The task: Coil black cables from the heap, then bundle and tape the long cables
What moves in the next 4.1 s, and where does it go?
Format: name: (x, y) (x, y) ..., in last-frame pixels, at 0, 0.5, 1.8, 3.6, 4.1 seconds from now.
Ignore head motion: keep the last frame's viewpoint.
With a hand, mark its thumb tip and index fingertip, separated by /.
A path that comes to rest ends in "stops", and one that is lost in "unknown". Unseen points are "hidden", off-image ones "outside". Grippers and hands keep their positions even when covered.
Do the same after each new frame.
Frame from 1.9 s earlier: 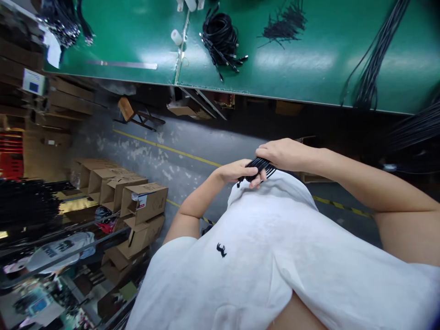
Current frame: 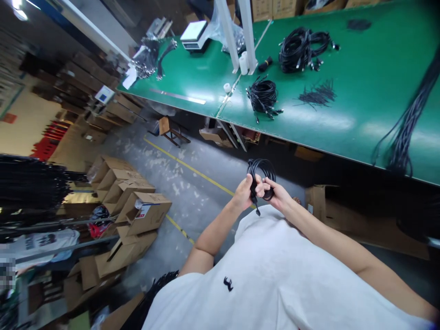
black cable with plugs: (262, 179) (264, 183) (269, 172) (281, 132) (288, 122)
left hand: (251, 170)/(258, 182) (259, 183)/(262, 193) (266, 161)/(265, 173) (285, 135)/(281, 144) (290, 119)/(282, 133)
right hand: (261, 180)/(263, 183) (263, 172)/(261, 168) (264, 162)/(264, 158) (316, 119)/(317, 119) (340, 120)/(337, 118)

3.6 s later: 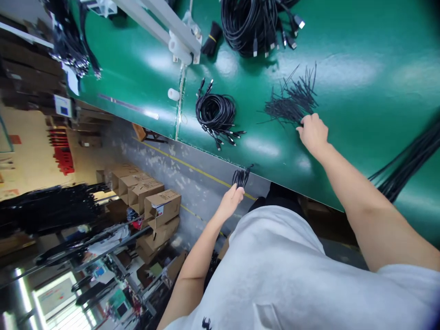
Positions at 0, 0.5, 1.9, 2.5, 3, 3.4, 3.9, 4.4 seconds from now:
black cable with plugs: (241, 179) (242, 179) (226, 232) (233, 226) (225, 201) (234, 194) (237, 192) (256, 187)
left hand: (243, 188)/(242, 194) (241, 181)/(238, 189) (237, 215)/(242, 212) (245, 210)/(246, 190) (237, 180)/(235, 180) (244, 188)/(242, 181) (247, 187)/(244, 175) (252, 177)/(254, 183)
right hand: (297, 128)/(301, 123) (327, 136)/(324, 130) (240, 213)/(244, 211) (245, 199)/(251, 199) (238, 182)/(240, 180) (241, 188)/(244, 187) (246, 184)/(248, 182) (253, 178)/(256, 183)

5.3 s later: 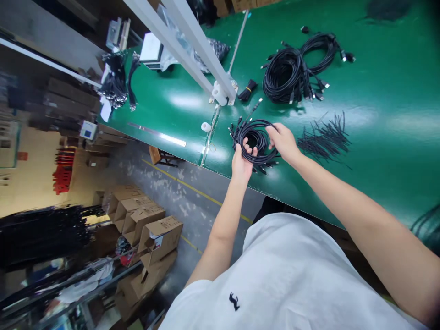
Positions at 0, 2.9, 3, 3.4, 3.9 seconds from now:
black cable with plugs: hidden (303, 271) (308, 304) (276, 284) (320, 320)
left hand: (238, 144)/(247, 138) (285, 276)/(288, 277) (289, 294)/(292, 292) (216, 280)/(221, 292) outside

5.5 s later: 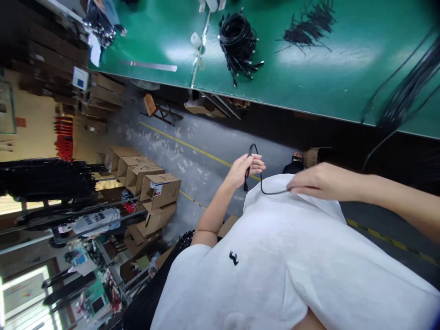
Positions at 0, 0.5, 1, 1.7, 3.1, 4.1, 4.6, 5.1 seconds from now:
black cable with plugs: (258, 171) (270, 171) (271, 171) (258, 159) (243, 155) (229, 151) (287, 171) (239, 151)
left hand: (252, 157)/(256, 158) (263, 163)/(270, 167) (272, 169)/(277, 174) (262, 155)/(266, 155) (248, 149)/(254, 150) (205, 144)/(212, 136) (285, 182)/(289, 187) (245, 148)/(249, 148)
right hand: (293, 183)/(291, 186) (297, 144)/(296, 150) (313, 130)/(307, 137) unknown

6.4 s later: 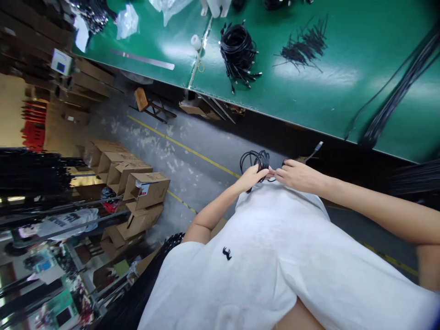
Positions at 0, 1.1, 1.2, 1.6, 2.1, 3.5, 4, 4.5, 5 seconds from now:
black cable with plugs: (256, 166) (253, 169) (255, 173) (253, 170) (253, 162) (256, 149) (252, 155) (253, 158) (269, 123)
left hand: (270, 169)/(270, 171) (244, 165)/(247, 169) (248, 172)/(252, 175) (249, 181)/(253, 179) (252, 166)/(252, 172) (246, 153)/(251, 156) (244, 160)/(244, 171) (232, 147)/(243, 159) (269, 120)/(265, 131)
right hand: (280, 176)/(282, 179) (268, 165)/(267, 152) (260, 166)/(254, 152) (254, 167)/(258, 168) unknown

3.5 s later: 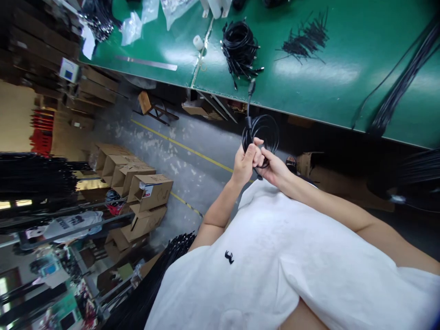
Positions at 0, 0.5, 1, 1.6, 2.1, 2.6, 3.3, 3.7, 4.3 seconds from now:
black cable with plugs: (261, 139) (258, 145) (258, 149) (274, 112) (279, 91) (279, 93) (271, 87) (294, 93) (259, 112)
left hand: (252, 141)/(257, 146) (250, 148)/(250, 162) (237, 139)/(249, 149) (274, 107)/(271, 120) (270, 86)/(273, 97) (290, 92)/(283, 106) (266, 84)/(269, 97) (290, 87)/(289, 106) (259, 120)/(262, 122)
right hand: (262, 141)/(267, 152) (256, 143)/(262, 138) (262, 137)/(260, 134) (270, 110)/(271, 111) (282, 87)/(285, 98) (278, 99)/(278, 109) (318, 75)/(327, 78) (285, 104)/(289, 111) (262, 122)/(260, 128)

